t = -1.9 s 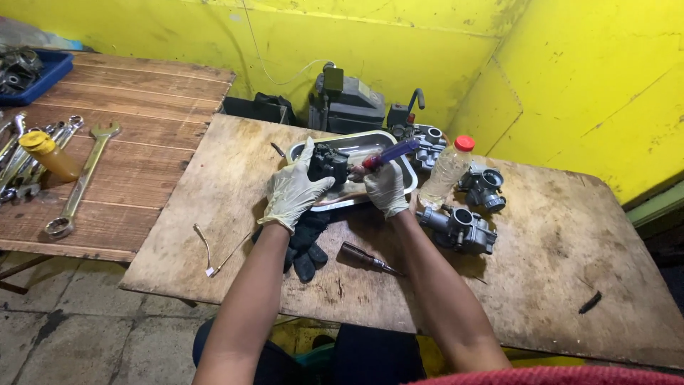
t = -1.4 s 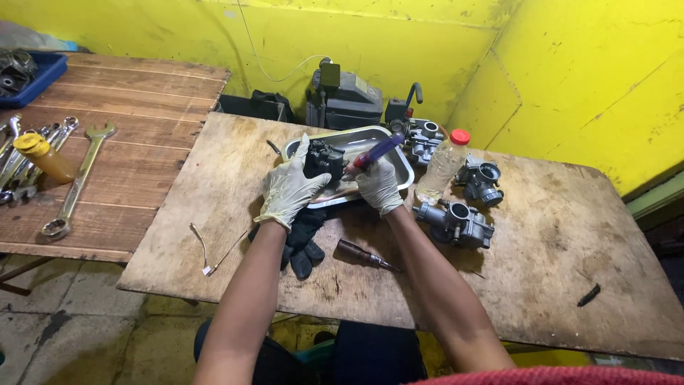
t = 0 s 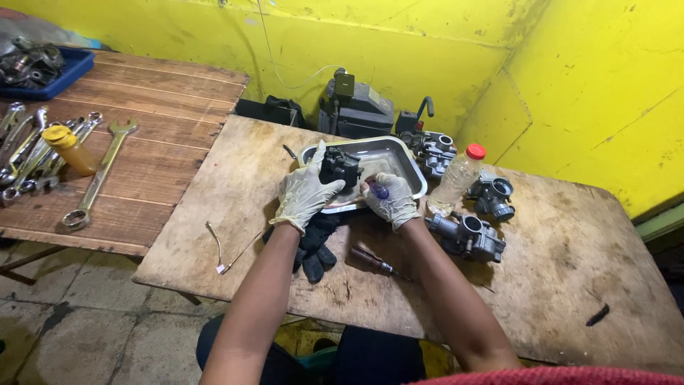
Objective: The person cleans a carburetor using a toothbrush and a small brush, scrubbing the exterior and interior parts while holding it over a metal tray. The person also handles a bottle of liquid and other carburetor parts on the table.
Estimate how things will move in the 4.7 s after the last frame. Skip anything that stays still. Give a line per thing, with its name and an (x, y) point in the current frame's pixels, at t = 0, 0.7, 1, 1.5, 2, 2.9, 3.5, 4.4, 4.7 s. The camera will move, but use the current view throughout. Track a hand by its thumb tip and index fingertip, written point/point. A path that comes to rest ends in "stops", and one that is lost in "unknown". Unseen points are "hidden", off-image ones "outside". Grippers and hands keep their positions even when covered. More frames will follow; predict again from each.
purple and red handled screwdriver: (376, 188) (391, 195) (391, 185) (389, 181) (391, 182) (387, 184) (387, 185) (382, 171) (385, 165)
left hand: (343, 182)/(323, 139) (341, 181)/(322, 142) (342, 181)/(322, 142) (342, 180)/(322, 142) (342, 180)/(321, 143) (346, 180)/(324, 158) (340, 180)/(321, 143) stops
right hand: (362, 185)/(365, 182) (370, 181)/(364, 183) (366, 168)/(361, 180) (363, 166)/(362, 183) (365, 166)/(362, 184) (361, 169)/(358, 187) (362, 168)/(360, 186) (362, 171)/(367, 168) (366, 177)/(376, 157)

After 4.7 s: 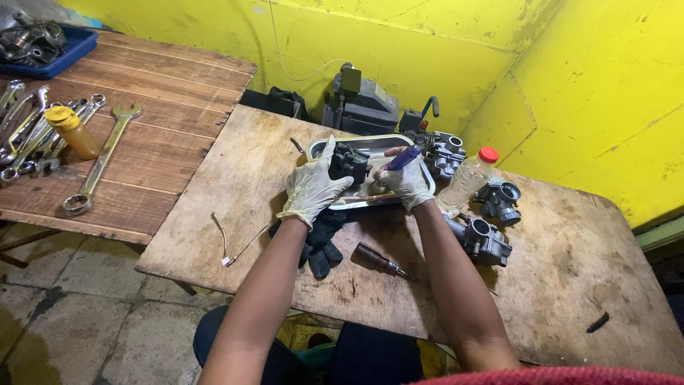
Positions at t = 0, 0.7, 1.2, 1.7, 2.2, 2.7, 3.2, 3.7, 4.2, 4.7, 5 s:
purple and red handled screwdriver: (394, 164) (394, 174) (394, 163) (388, 159) (386, 162) (383, 164) (384, 166) (384, 164) (376, 167) (379, 166) (389, 168)
right hand: (374, 175)/(385, 155) (373, 179)/(382, 163) (374, 168)/(388, 154) (366, 164)/(378, 154) (368, 165)/(379, 157) (364, 169)/(377, 160) (366, 167)/(379, 159) (366, 165)/(379, 158) (359, 170)/(370, 165) (362, 167)/(372, 163) (378, 173)/(387, 167)

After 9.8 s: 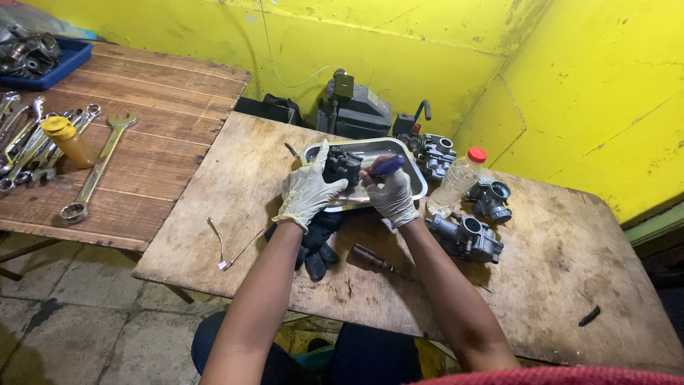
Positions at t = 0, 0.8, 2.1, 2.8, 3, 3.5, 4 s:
purple and red handled screwdriver: (381, 169) (380, 174) (374, 172) (380, 175) (381, 190) (384, 210) (377, 217)
right hand: (363, 170)/(373, 167) (367, 171)/(372, 172) (357, 171)/(370, 169) (364, 176)/(365, 173) (362, 195)/(359, 184) (371, 208)/(362, 201) (368, 214)/(355, 204)

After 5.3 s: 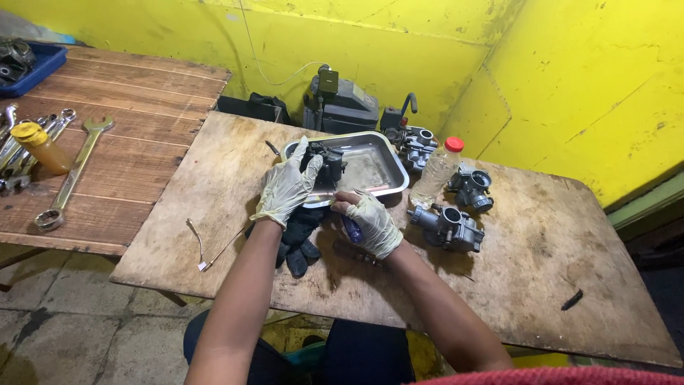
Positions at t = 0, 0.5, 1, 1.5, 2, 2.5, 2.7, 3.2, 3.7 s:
purple and red handled screwdriver: (348, 222) (348, 222) (353, 216) (357, 211) (352, 219) stops
right hand: (340, 226)/(330, 207) (341, 225)/(331, 204) (345, 215)/(337, 201) (345, 205)/(338, 198) (343, 221)/(333, 204) (343, 207)/(338, 197) stops

